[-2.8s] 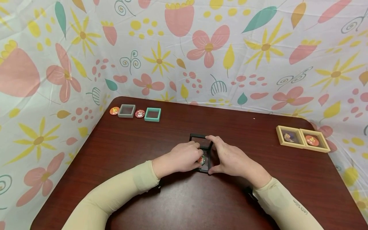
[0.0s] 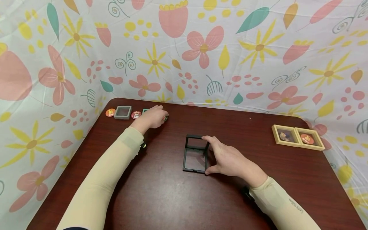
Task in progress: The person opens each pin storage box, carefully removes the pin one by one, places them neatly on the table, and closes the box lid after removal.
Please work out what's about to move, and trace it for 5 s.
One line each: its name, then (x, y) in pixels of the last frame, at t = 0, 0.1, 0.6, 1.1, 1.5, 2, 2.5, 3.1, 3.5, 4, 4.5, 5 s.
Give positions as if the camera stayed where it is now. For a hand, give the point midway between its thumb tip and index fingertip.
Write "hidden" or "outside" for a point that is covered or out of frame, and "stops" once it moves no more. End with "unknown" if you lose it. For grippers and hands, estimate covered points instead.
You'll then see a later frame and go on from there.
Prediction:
left hand: (172, 118) (172, 118) (183, 119) (196, 135) (195, 137) (195, 141) (196, 145) (196, 156) (196, 158) (194, 160) stops

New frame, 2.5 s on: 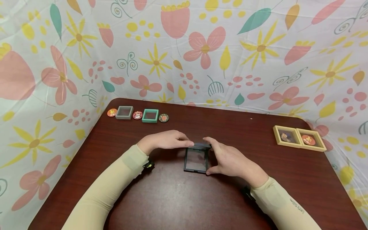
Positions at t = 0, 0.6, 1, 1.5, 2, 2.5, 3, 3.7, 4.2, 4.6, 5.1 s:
left hand: (198, 145) (198, 156) (197, 158) (195, 161) stops
right hand: (211, 155) (211, 159) (211, 160) (211, 161) (210, 160) (210, 160) (210, 161) (210, 161) (246, 135) (278, 132) (285, 133)

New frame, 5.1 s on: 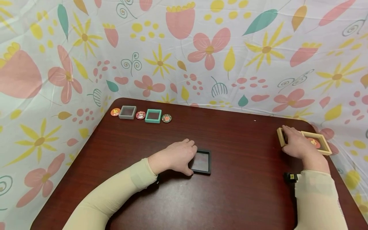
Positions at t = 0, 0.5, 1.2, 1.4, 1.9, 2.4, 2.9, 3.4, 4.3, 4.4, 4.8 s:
black pin storage box: (201, 162) (201, 162) (192, 124) (189, 122) (185, 121) stops
yellow pin storage box: (289, 137) (289, 137) (290, 138) (290, 138) (290, 138) (279, 137) (235, 140) (206, 157) (201, 164) stops
round purple and gold pin: hidden hidden hidden hidden hidden (277, 137) (234, 142) (205, 158) (200, 165) stops
left hand: (199, 163) (200, 161) (194, 124) (192, 121) (187, 120) (188, 121) (187, 120) (188, 121) (188, 121) (188, 120) (189, 123)
right hand: (290, 136) (290, 136) (289, 135) (289, 135) (289, 136) (278, 136) (237, 140) (208, 157) (202, 163) stops

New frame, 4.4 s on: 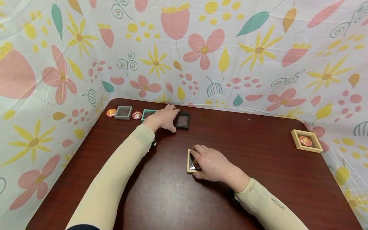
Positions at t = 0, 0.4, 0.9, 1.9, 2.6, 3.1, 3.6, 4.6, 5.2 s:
left hand: (184, 119) (186, 122) (191, 151) (197, 162) (194, 163) (193, 165) (193, 165) (197, 157) (198, 158)
right hand: (198, 162) (198, 162) (199, 163) (201, 164) (207, 163) (207, 164) (208, 165) (210, 152) (212, 146)

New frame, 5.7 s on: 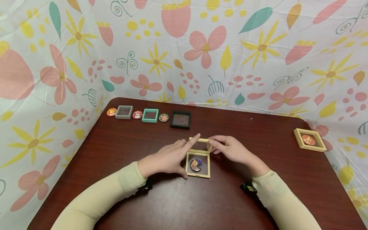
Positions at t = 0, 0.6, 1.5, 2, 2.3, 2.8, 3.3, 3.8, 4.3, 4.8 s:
round purple and gold pin: (196, 165) (196, 165) (196, 165) (196, 165) (196, 165) (196, 164) (197, 163) (197, 164) (187, 160) (138, 135)
left hand: (199, 158) (198, 158) (198, 157) (196, 135) (200, 144) (203, 160) (205, 165) (204, 168) (197, 163) (147, 138)
right hand: (214, 143) (213, 152) (213, 157) stops

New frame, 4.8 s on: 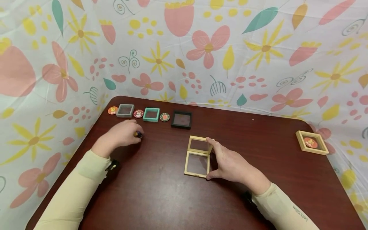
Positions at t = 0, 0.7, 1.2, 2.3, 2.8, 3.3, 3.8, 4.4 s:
round purple and gold pin: (139, 134) (108, 125) (107, 126) hidden (104, 128) stops
left hand: (147, 137) (115, 127) (114, 127) (139, 123) (174, 138) (195, 140) (202, 140) (200, 147)

